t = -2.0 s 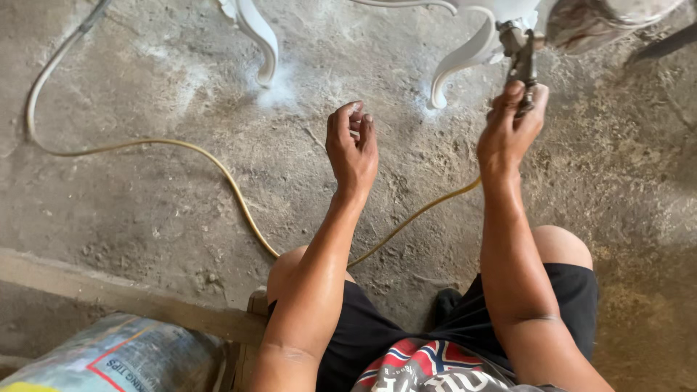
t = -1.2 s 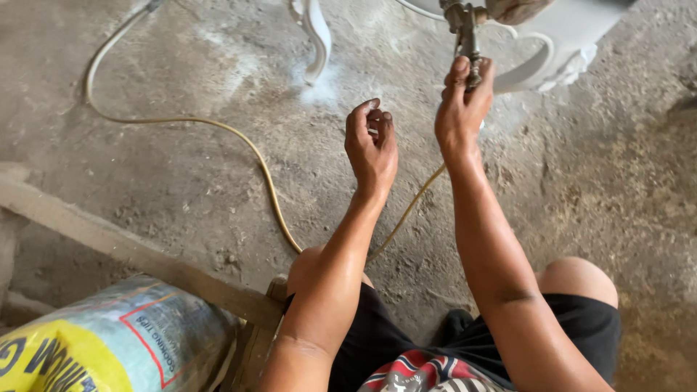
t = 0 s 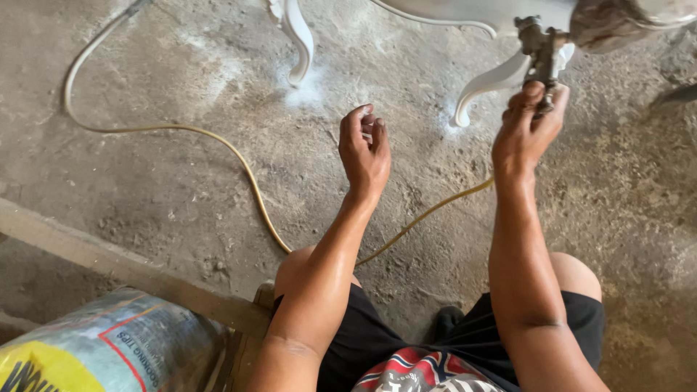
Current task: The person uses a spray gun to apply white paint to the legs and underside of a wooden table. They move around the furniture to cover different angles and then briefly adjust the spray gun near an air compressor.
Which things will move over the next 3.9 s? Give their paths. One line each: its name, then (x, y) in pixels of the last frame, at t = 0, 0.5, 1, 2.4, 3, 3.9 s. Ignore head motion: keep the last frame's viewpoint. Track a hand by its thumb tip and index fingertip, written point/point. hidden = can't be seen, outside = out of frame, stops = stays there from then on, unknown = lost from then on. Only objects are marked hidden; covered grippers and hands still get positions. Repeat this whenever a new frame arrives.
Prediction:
metal spray gun with paint cup: (548, 50) (579, 60) outside (502, 18) outside (625, 72)
left hand: (380, 121)/(371, 108) (380, 121)/(371, 105) (354, 116)/(344, 102) (379, 120)/(372, 105) (363, 114)/(358, 108) (390, 124)/(384, 108)
right hand: (539, 88)/(529, 92) (570, 88)/(560, 83) (385, 37)/(392, 38) (490, 63)/(480, 64) (326, 19)/(343, 20) (604, 108)/(584, 105)

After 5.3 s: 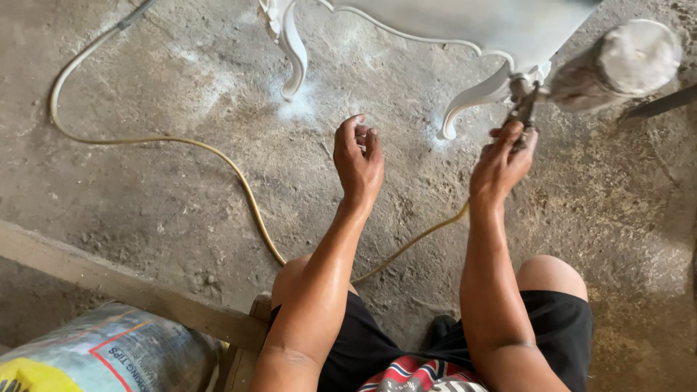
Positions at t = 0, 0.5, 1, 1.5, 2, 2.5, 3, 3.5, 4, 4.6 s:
metal spray gun with paint cup: (531, 98) (388, 50) (470, 85) (615, 112) outside (638, 127) (621, 125) (633, 105) (551, 136) (550, 121)
long yellowish air hose: (249, 196) (249, 196) (249, 196) (249, 196) (323, 257) (276, 218) (298, 219) (309, 226) (276, 239) (310, 231)
left hand: (375, 131)/(364, 118) (364, 133)/(352, 117) (386, 135)/(378, 122) (410, 144)/(400, 128) (420, 254)/(421, 249) (412, 208)/(402, 208) (448, 209)/(439, 210) (465, 211)/(457, 209) (432, 218)/(423, 218) (442, 224)/(435, 224)
right hand: (520, 126)/(509, 124) (390, 81)/(389, 92) (470, 113)/(461, 121) (608, 139)/(578, 134) outside (645, 149)/(609, 158) (631, 135)/(600, 151) (658, 103)/(614, 128) (564, 144)/(531, 158) (565, 129)/(533, 142)

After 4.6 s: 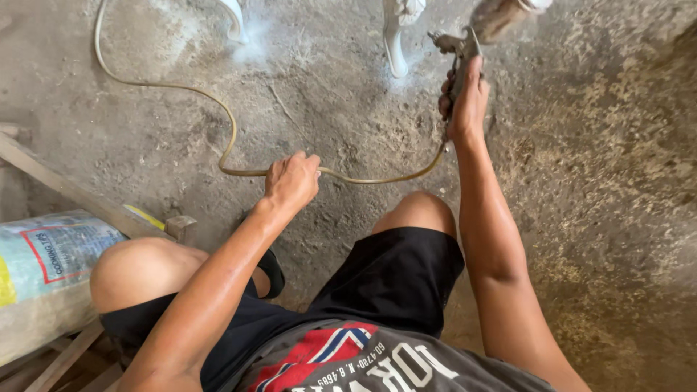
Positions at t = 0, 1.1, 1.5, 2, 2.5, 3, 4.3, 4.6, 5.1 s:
metal spray gun with paint cup: (467, 50) (433, 78) (435, 50) (254, 19) outside (370, 48) outside outside outside
long yellowish air hose: (248, 173) (276, 166) (267, 141) (199, 118) (197, 111) (244, 113) (262, 120) (251, 120) (243, 118)
left hand: (318, 171)/(312, 170) (331, 164)/(331, 171) (322, 139)/(317, 146) (252, 108)/(249, 112) (244, 90)/(248, 97) (299, 111)/(296, 114) (336, 104)/(329, 114) (326, 99)/(322, 100) (318, 97)/(316, 82)
right hand: (480, 59)/(453, 79) (435, 110)/(436, 102) (433, 86)/(451, 72) (260, 46)/(275, 30) (220, 16)/outside (361, 89)/(385, 71) (436, 26)/(474, 39) outside outside

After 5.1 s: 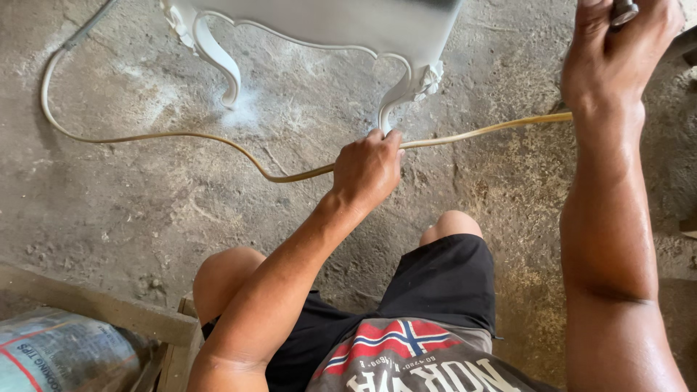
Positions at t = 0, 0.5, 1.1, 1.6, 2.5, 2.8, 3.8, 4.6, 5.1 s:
metal spray gun with paint cup: (623, 11) (497, 53) outside outside hidden hidden outside outside outside
long yellowish air hose: (302, 175) (302, 180) (285, 168) (198, 170) (134, 197) (155, 194) (232, 146) (174, 176) (186, 168)
left hand: (400, 153)/(393, 142) (399, 159)/(391, 155) (376, 141)/(369, 139) (286, 122)/(277, 117) (194, 121)/(180, 107) (218, 118)/(207, 104) (322, 105)/(312, 102) (237, 105)/(231, 92) (253, 102)/(250, 94)
right hand: (596, 9)/(599, 3) (502, 72)/(524, 82) outside outside outside unknown

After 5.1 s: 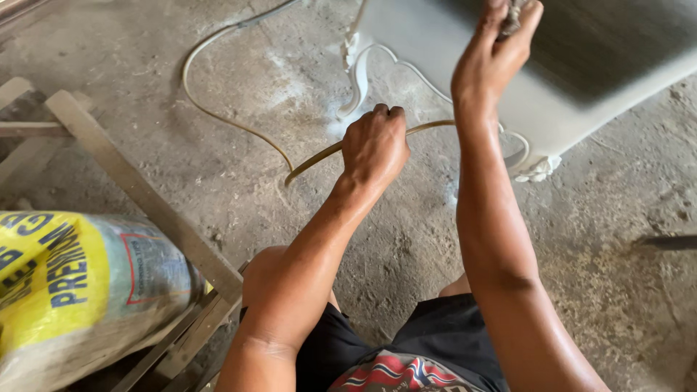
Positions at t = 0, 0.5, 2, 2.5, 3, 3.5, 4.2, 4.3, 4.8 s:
metal spray gun with paint cup: (512, 15) (687, 89) (615, 54) (617, 147) (615, 177) hidden hidden hidden hidden
long yellowish air hose: (314, 160) (345, 157) (335, 158) (339, 152) (295, 189) hidden hidden hidden outside
left hand: (391, 130)/(392, 124) (429, 147)/(424, 140) (419, 141)/(414, 136) (423, 171)/(418, 164) (519, 287)/(519, 298) unknown
right hand: outside/(497, 9) (671, 112)/(656, 101) (594, 78)/(587, 76) (609, 172)/(592, 155) (658, 221)/(566, 213) unknown

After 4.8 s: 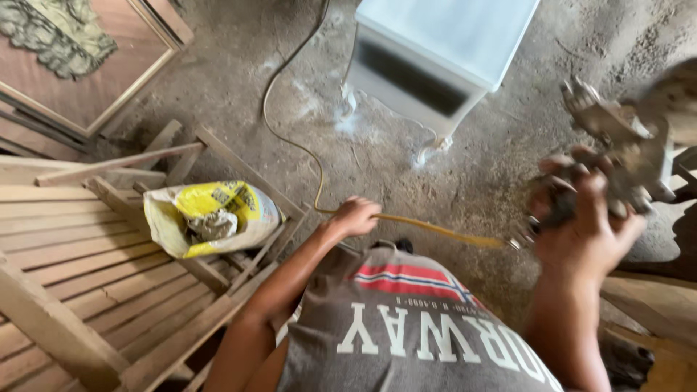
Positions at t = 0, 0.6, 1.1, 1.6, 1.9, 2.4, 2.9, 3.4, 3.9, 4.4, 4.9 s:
metal spray gun with paint cup: (632, 152) (482, 219) (459, 214) (451, 211) (458, 215) (457, 214) (453, 211) (452, 215) (454, 215) (452, 214) (467, 224)
long yellowish air hose: (318, 201) (291, 191) (274, 193) (283, 193) (287, 189) (294, 188) (299, 186) (301, 185) (303, 185) (315, 182) (332, 174)
left hand: (373, 224)/(371, 223) (317, 213)/(311, 207) (309, 229)/(303, 218) (316, 224)/(309, 215) (315, 221)/(315, 213) (321, 218)/(318, 209) (321, 219)/(319, 210) (322, 218)/(320, 209) (324, 218)/(322, 209) (329, 213)/(329, 203) (348, 206)/(348, 195)
right hand: (585, 178)/(583, 165) (464, 236)/(457, 238) (445, 231)/(440, 231) (437, 230)/(433, 230) (441, 230)/(437, 231) (443, 230)/(438, 230) (439, 231)/(434, 231) (439, 232)/(435, 232) (440, 231)/(435, 232) (439, 233)/(437, 232) (449, 240)/(448, 242)

